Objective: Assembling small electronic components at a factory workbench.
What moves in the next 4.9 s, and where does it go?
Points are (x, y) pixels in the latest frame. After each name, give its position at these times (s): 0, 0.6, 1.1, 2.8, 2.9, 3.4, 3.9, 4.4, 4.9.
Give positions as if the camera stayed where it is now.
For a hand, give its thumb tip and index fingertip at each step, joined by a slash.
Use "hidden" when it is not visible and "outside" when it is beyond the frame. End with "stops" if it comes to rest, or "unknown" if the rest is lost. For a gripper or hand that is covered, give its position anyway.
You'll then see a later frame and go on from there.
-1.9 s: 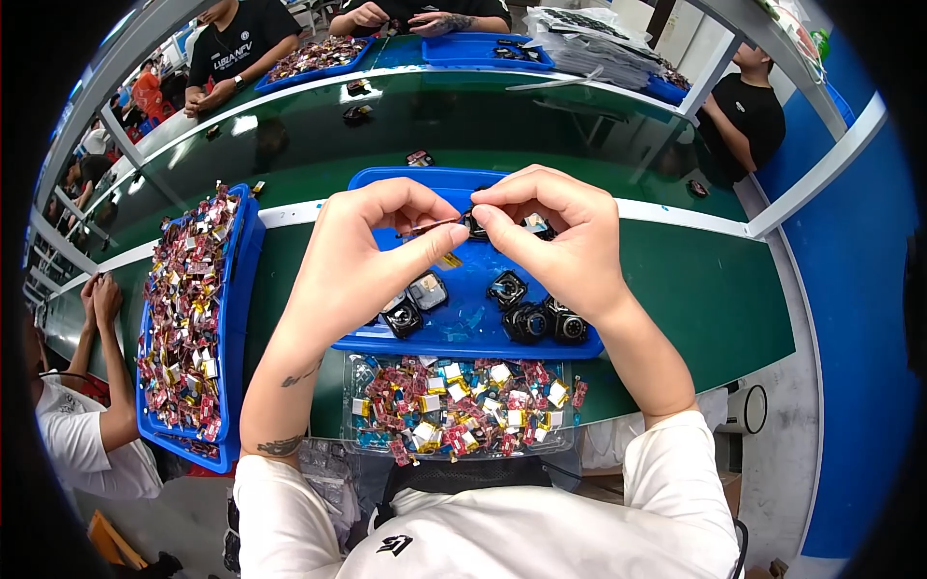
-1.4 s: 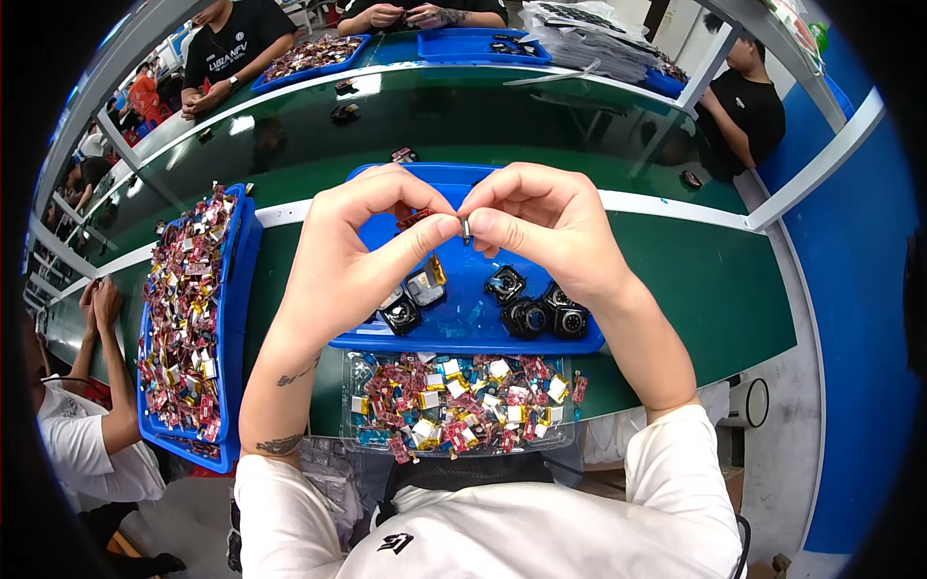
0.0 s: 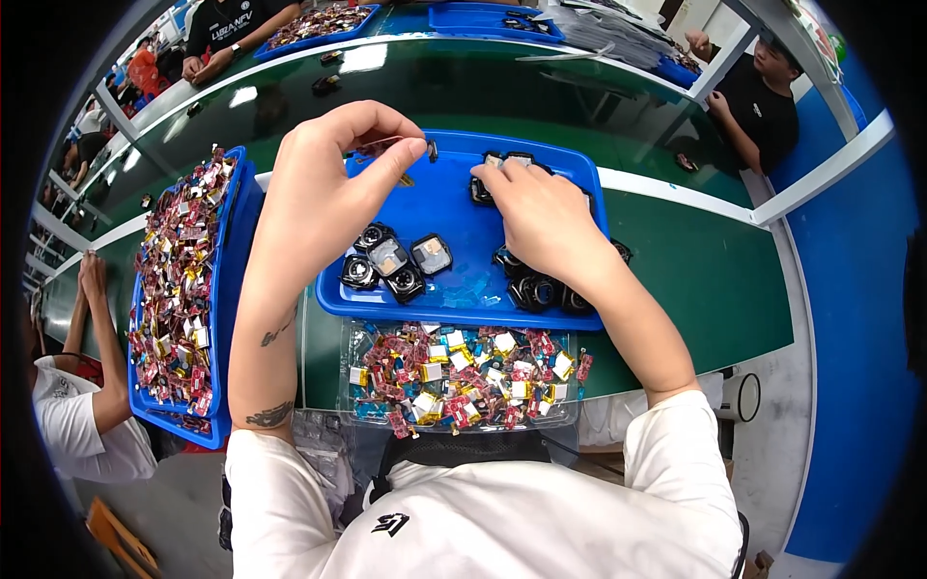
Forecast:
red circuit board with battery: (377, 145) (394, 165) (406, 166) (519, 117) (518, 124) (479, 129) stops
black plastic watch housing: (484, 188) (458, 178) (459, 161) (527, 120) (525, 127) (480, 132) stops
red circuit board with battery: hidden hidden hidden hidden hidden hidden (405, 345) (467, 252) (476, 216)
left hand: (413, 141)/(403, 144) (431, 157)/(427, 159) (436, 157)/(435, 156) (415, 98)/(397, 143) (412, 99)/(396, 144) (404, 95)/(398, 117) (435, 142)/(416, 155) (456, 228)/(451, 219) (463, 215)/(448, 208)
right hand: (499, 206)/(492, 177) (450, 188)/(443, 152) (460, 177)/(452, 135) (524, 110)/(524, 108) (523, 114)/(524, 112) (401, 290)/(387, 282) (425, 344)/(411, 340) (482, 254)/(515, 235) (495, 227)/(522, 220)

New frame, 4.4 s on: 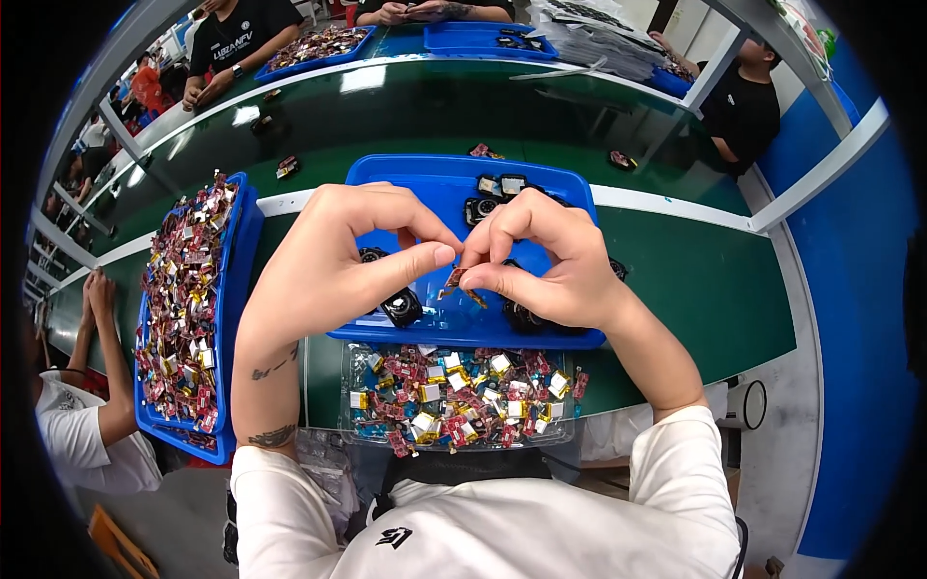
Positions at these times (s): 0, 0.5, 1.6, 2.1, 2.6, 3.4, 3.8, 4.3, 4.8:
red circuit board with battery: (456, 278) (468, 243) (422, 224) (438, 235) (422, 230) (423, 220) (418, 216) stops
black plastic watch housing: (502, 280) (502, 280) (502, 280) (502, 280) (510, 276) (493, 224) (495, 214) (476, 224) (472, 227)
left hand: (444, 256)/(440, 247) (451, 243)/(437, 236) (459, 230)/(452, 227) (468, 238)/(456, 236) (460, 231)/(448, 230) (453, 225)/(447, 224) (454, 217)/(445, 219) stops
right hand: (471, 280)/(502, 260) (483, 253)/(509, 245) (498, 215)/(490, 190) (486, 213)/(500, 197) (527, 280)/(523, 255) (480, 221)/(465, 199) (489, 209)/(489, 192) (480, 222)/(463, 192) (473, 224)/(459, 194)

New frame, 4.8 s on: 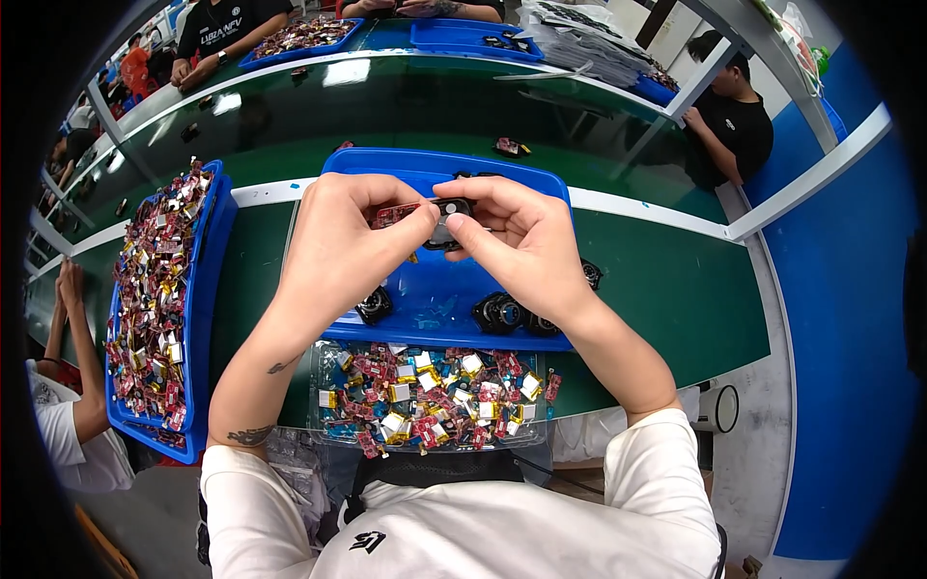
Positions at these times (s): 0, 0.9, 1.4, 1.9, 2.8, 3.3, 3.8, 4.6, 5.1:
red circuit board with battery: (392, 216) (448, 199) (461, 206) (459, 202) (643, 184) stops
black plastic watch housing: (449, 223) (472, 194) (479, 204) (465, 211) (645, 188) stops
left hand: (429, 210)/(421, 214) (444, 219)/(428, 223) (451, 228)/(442, 229) (449, 209)/(422, 204) (371, 158)/(371, 183) unknown
right hand: (450, 220)/(437, 189) (487, 182)/(474, 163) (485, 189)/(484, 172) (475, 206)/(494, 198) (632, 159)/(633, 159) unknown

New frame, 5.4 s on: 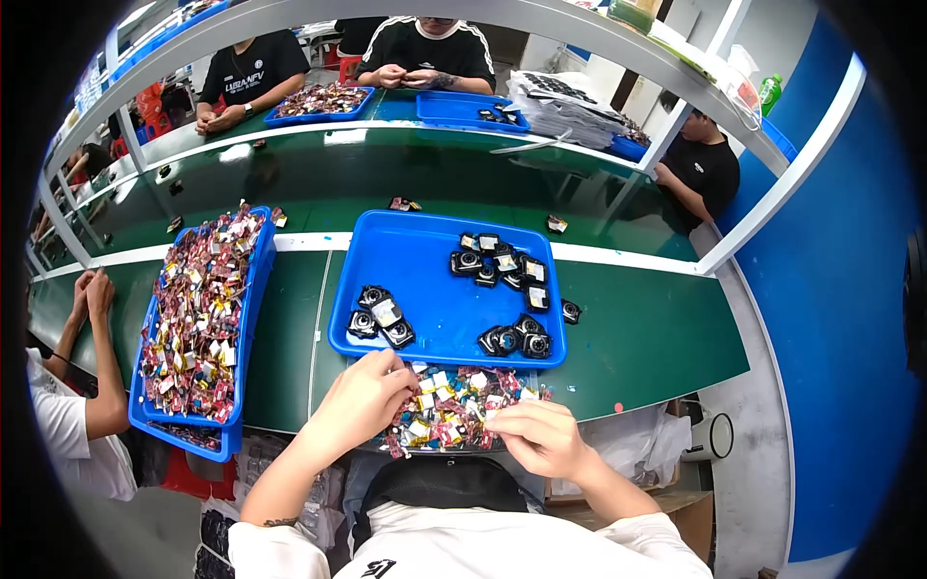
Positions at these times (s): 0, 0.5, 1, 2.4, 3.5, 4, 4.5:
red circuit board with battery: (413, 388) (467, 243) (482, 217) (443, 211) (433, 202) (425, 210) (427, 208)
black plastic watch housing: (465, 262) (465, 262) (465, 262) (465, 262) (467, 265) (467, 223) (465, 216)
left hand: (407, 393)/(409, 387) (434, 266)/(442, 247) (462, 220)/(460, 196) (461, 226)/(459, 221) (456, 220)/(451, 218) (456, 222)/(450, 224) (451, 217)/(449, 217)
right hand: (507, 432)/(495, 424) (463, 266)/(445, 236) (490, 232)/(485, 218) (498, 219)/(489, 210) (477, 286)/(464, 251) (471, 250)/(464, 205) (463, 246)/(466, 196)

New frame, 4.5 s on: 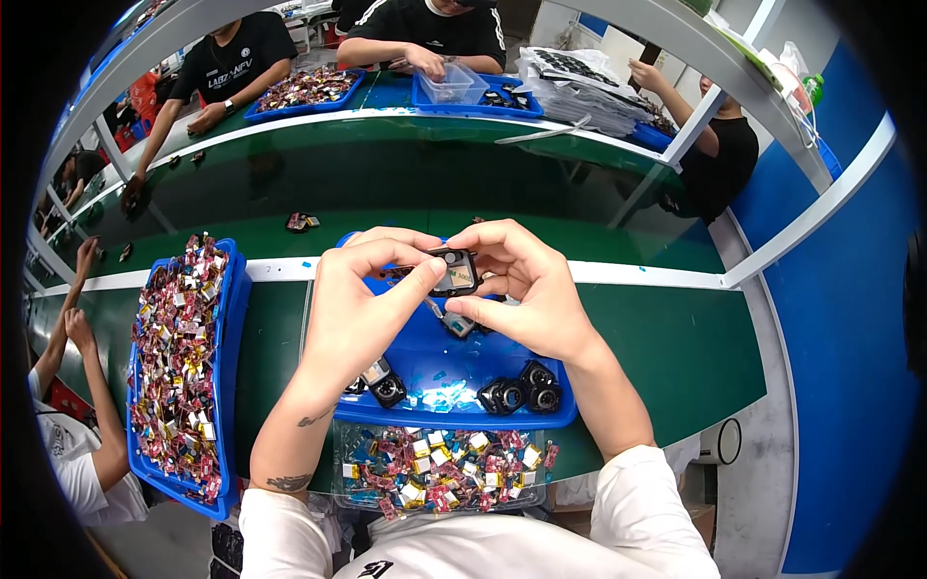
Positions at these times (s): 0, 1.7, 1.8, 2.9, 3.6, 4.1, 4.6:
red circuit board with battery: (398, 271) (463, 261) (462, 260) hidden (580, 247) stops
black plastic watch housing: (453, 272) (465, 263) (465, 263) hidden (581, 251) stops
red circuit board with battery: hidden hidden hidden hidden (426, 426) (489, 331) (470, 326)
left hand: (436, 269)/(433, 266) (457, 275)/(443, 270) (455, 271)/(439, 268) (405, 238)/(403, 250) (448, 292)/(435, 292) (469, 350)/(462, 324) (453, 340)/(454, 321)
right hand: (451, 309)/(454, 240) (476, 272)/(489, 253) (475, 274)/(489, 255) (562, 248)/(566, 235) (427, 442)/(422, 426) (483, 363)/(486, 294) (485, 337)/(483, 318)

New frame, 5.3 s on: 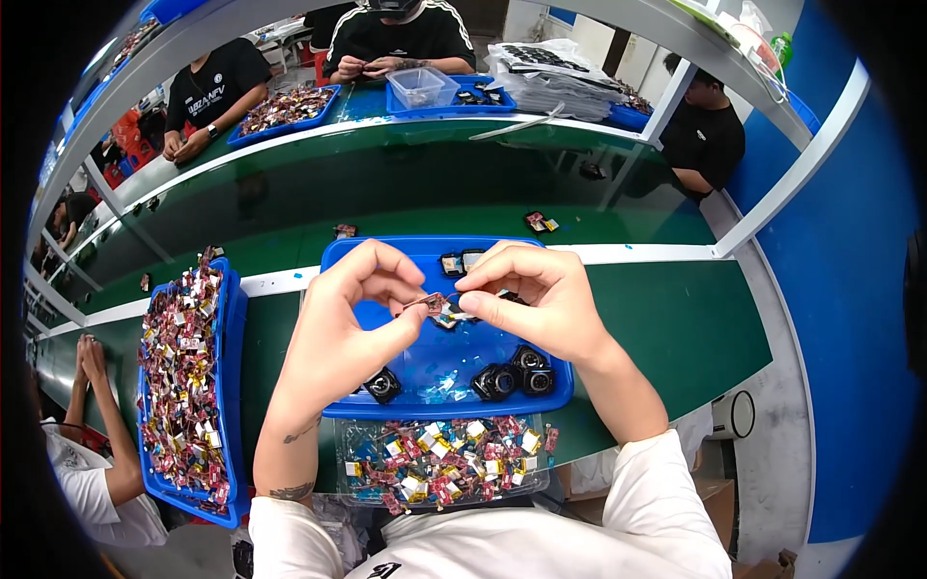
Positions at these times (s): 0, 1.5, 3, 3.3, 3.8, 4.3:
red circuit board with battery: (429, 304) (368, 283) (422, 303) (412, 286) (404, 278) (402, 278)
black plastic watch housing: (448, 314) (447, 311) (452, 272) (440, 282) (445, 285) (445, 289)
left hand: (427, 306)/(419, 293) (406, 288)/(401, 286) (435, 315)/(439, 301) (426, 289)/(427, 279) (420, 277)/(416, 271) (423, 277)/(419, 269)
right hand: (467, 302)/(463, 289) (463, 315)/(466, 297) (463, 277)/(441, 250) (457, 288)/(433, 252) (448, 289)/(432, 260) (448, 287)/(433, 263)

